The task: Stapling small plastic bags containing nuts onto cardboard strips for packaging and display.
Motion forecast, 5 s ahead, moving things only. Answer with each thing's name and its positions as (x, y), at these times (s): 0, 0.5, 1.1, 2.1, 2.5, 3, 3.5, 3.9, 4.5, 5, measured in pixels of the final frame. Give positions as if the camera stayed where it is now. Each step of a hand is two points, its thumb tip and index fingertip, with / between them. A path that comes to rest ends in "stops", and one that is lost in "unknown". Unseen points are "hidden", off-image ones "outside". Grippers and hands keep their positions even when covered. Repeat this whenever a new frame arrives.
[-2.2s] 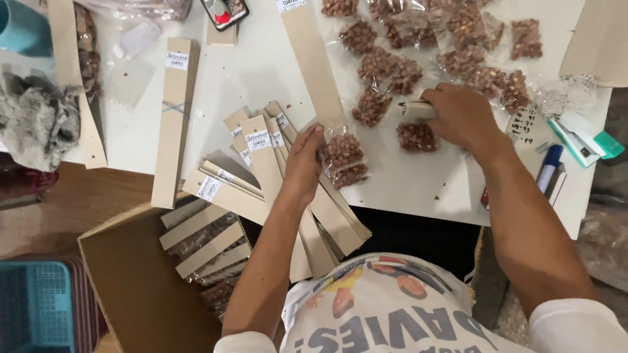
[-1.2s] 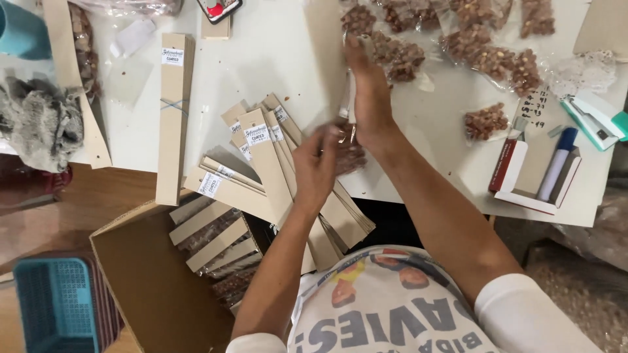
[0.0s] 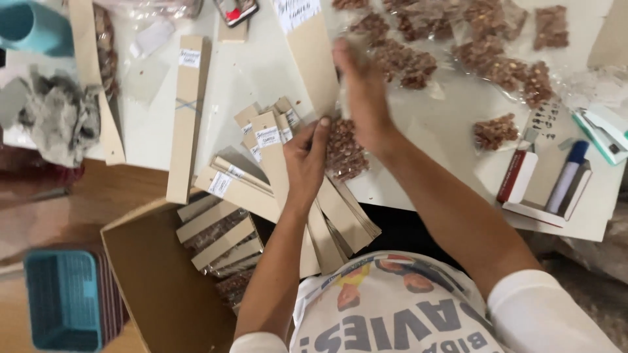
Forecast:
beige stapler: (342, 93) (361, 54) (337, 55) (352, 59) (357, 17) (388, 19) (365, 55) (378, 31) (475, 20) (422, 23)
labelled cardboard strip: (320, 78) (279, 87) (300, 84) (309, 80) (331, 79) (334, 91) (346, 90) (365, 99) (373, 115) (391, 115)
small bag of nuts: (347, 160) (340, 163) (350, 162) (353, 160) (359, 159) (377, 171) (376, 175) (388, 177) (403, 191) (413, 194)
left hand: (327, 125)/(333, 145) (296, 117)/(305, 126) (308, 109)/(317, 129) (290, 93)/(311, 89) (324, 93)/(330, 120) (327, 97)/(319, 98) (325, 84)/(349, 90) (348, 97)/(359, 112) (352, 92)/(342, 86) (373, 90)/(383, 105)
right hand: (339, 50)/(344, 82) (377, 51)/(367, 30) (315, 67)/(324, 71) (342, 78)/(344, 68) (336, 11)/(334, 39) (403, 35)/(399, 18) (351, 70)/(366, 63) outside/(367, 48) (437, 40)/(443, 33) (401, 33)/(395, 50)

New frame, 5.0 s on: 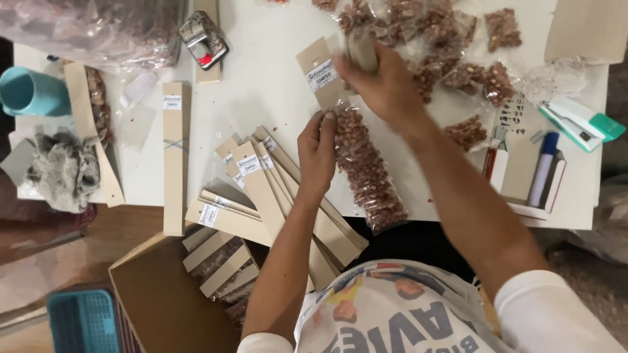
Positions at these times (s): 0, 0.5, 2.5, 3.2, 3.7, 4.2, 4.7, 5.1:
beige stapler: (361, 49) (397, 58) hidden (451, 93) outside (369, 1) (355, 7) (346, 11)
labelled cardboard strip: (350, 134) (363, 140) (215, 278) hidden hidden hidden hidden hidden
small bag of nuts: (382, 206) (394, 214) hidden hidden hidden hidden hidden hidden
left hand: (329, 114)/(343, 126) (345, 114)/(337, 110) (254, 254)/(249, 243) (325, 146)/(303, 122) (326, 144)/(304, 121) (323, 139)/(300, 113) (322, 144)/(302, 119) (317, 141)/(301, 122)
right hand: (342, 61)/(344, 75) (413, 45)/(414, 40) (435, 103)/(435, 120) (443, 102)/(455, 62) (376, 13)/outside unknown

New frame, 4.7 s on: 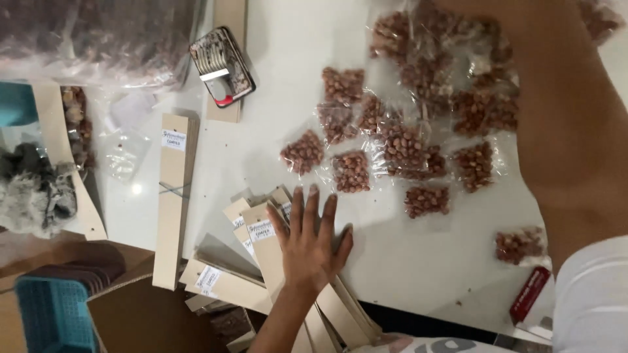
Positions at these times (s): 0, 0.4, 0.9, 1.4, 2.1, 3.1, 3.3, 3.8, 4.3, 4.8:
beige stapler: (430, 68) (414, 65) (411, 226) (383, 294) (364, 346) outside (410, 314) (421, 303) (375, 310) (408, 180)
labelled cardboard strip: (277, 279) (277, 279) (283, 278) (283, 292) (321, 300) (321, 189) (369, 205) (347, 215) (344, 193) (279, 164)
loose pile of cardboard strips: (289, 284) (289, 284) (300, 287) (299, 281) (318, 313) outside stops
small bag of nuts: (427, 200) (427, 200) (427, 200) (427, 200) (427, 200) outside (358, 270) (367, 264) (336, 245) (333, 229)
left hand: (352, 227)/(334, 196) (350, 234)/(334, 206) (302, 323)/(281, 308) (260, 314)/(224, 299) (288, 324)/(263, 285) (337, 295)/(342, 294) (345, 319)/(374, 324) (360, 317)/(368, 305) (347, 289)/(317, 261) (320, 258)/(325, 248)
right hand: (367, 56)/(375, 38) (410, 74)/(403, 40) (381, 232)/(393, 219) (376, 307)/(382, 281) outside/(350, 324) outside (388, 308)/(394, 295) (371, 308)/(394, 290) (395, 293)/(351, 263) (420, 173)/(420, 168)

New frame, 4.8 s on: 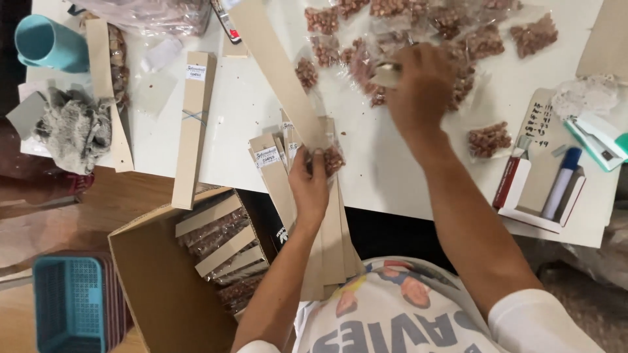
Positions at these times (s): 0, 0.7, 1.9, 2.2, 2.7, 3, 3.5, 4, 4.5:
beige stapler: (386, 75) (374, 66) (379, 118) (366, 84) (432, 50) (367, 96) (368, 61) (379, 72) (346, 168)
labelled cardboard strip: (282, 78) (322, 73) (323, 60) (340, 55) (306, 69) (322, 74) (316, 65) (342, 73) (319, 77)
small bag of nuts: (331, 159) (345, 149) (352, 149) (360, 142) (348, 157) (359, 157) (351, 153) (370, 166) (365, 167)
left hand: (317, 150)/(322, 149) (330, 132)/(339, 146) (334, 120)/(345, 128) (356, 137)/(355, 119) (323, 129)/(316, 121) (300, 109)/(334, 122) (326, 117)/(339, 131) (343, 131)/(347, 149) (329, 107)/(341, 124)
right hand: (395, 68)/(393, 59) (347, 77)/(352, 84) (359, 106)/(360, 110) (370, 40)/(353, 82) (388, 67)/(396, 81) (353, 110)/(357, 104) (347, 71)/(351, 82) (372, 74)/(356, 80) (333, 150)/(337, 142)

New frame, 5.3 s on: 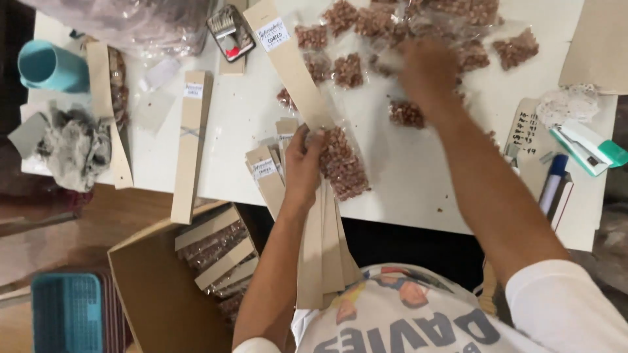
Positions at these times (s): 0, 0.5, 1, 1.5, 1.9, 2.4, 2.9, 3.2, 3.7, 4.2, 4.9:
beige stapler: (388, 65) (354, 106) (331, 97) (369, 73) (337, 108) (326, 102) (340, 110) (372, 99) (344, 64) (333, 70) (348, 94)
labelled cardboard strip: (307, 101) (317, 102) (321, 106) (296, 125) (308, 118) (320, 120) (299, 140) (314, 127) (322, 125) (324, 136) (336, 144)
small bag of nuts: (351, 184) (354, 190) (357, 187) (351, 201) (351, 201) (362, 197) (361, 205) (359, 207) (360, 206) (373, 210) (374, 225)
small bag of nuts: (286, 99) (286, 99) (286, 99) (286, 99) (286, 99) (286, 99) (316, 100) (337, 163) (330, 140) (333, 146) (344, 164)
left hand: (319, 136)/(307, 129) (300, 130)/(331, 130) (330, 142)/(340, 148) (291, 141)/(300, 138) (301, 134)/(319, 135) (319, 147)/(329, 146) (289, 148)/(291, 141) (299, 136)/(306, 127) (309, 133)/(325, 142) (315, 139)/(325, 147) (311, 129)/(333, 133)
right hand: (411, 73)/(398, 47) (339, 118)/(345, 100) (320, 58)/(336, 101) (348, 80)/(348, 83) (322, 119)/(329, 103) (316, 78)/(309, 103) (340, 101)/(346, 100) (353, 125)/(359, 127) (314, 67)/(319, 82) (331, 64)/(335, 75) (333, 110)/(340, 106)

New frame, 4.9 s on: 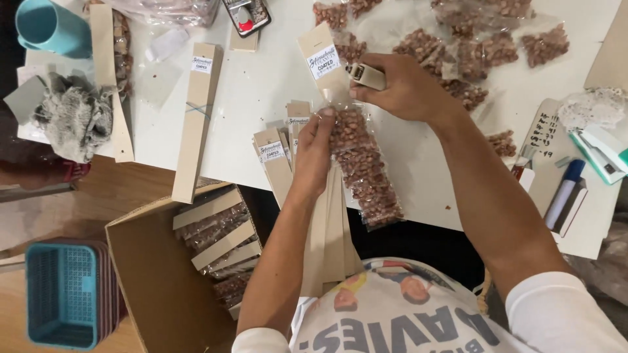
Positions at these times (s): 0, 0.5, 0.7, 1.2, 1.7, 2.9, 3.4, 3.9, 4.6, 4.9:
beige stapler: (366, 76) (349, 69) (347, 60) (362, 97) (374, 105) (408, 82) (414, 80) (410, 83) (413, 89) (411, 149)
labelled cardboard strip: (350, 127) (355, 129) (354, 125) (346, 127) (354, 128) (373, 127) (375, 127) (377, 126) (380, 131) (368, 124)
small bag of nuts: (383, 215) (387, 204) (390, 204) (389, 203) (391, 204) (386, 220) (385, 220) (384, 218) (380, 221) (387, 214)
small bag of nuts: (356, 149) (364, 145) (360, 144) (354, 148) (363, 152) (377, 161) (378, 161) (378, 160) (377, 162) (373, 152)
left hand: (325, 109)/(347, 116) (346, 128)/(350, 112) (335, 118)/(343, 109) (326, 111)/(328, 94) (338, 113)/(343, 96) (363, 117)/(373, 104) (365, 116)/(376, 108) (367, 118)/(378, 107) (373, 118)/(384, 120) (355, 119)/(362, 106)
right hand: (349, 91)/(357, 87) (349, 16)/(336, 74) (345, 7)/(332, 25) (341, 107)/(356, 93) (357, 114)/(368, 99) (391, 65)/(384, 87) (391, 68)/(386, 85) (393, 68)/(385, 85) (392, 86)/(389, 98) (394, 145)/(407, 149)

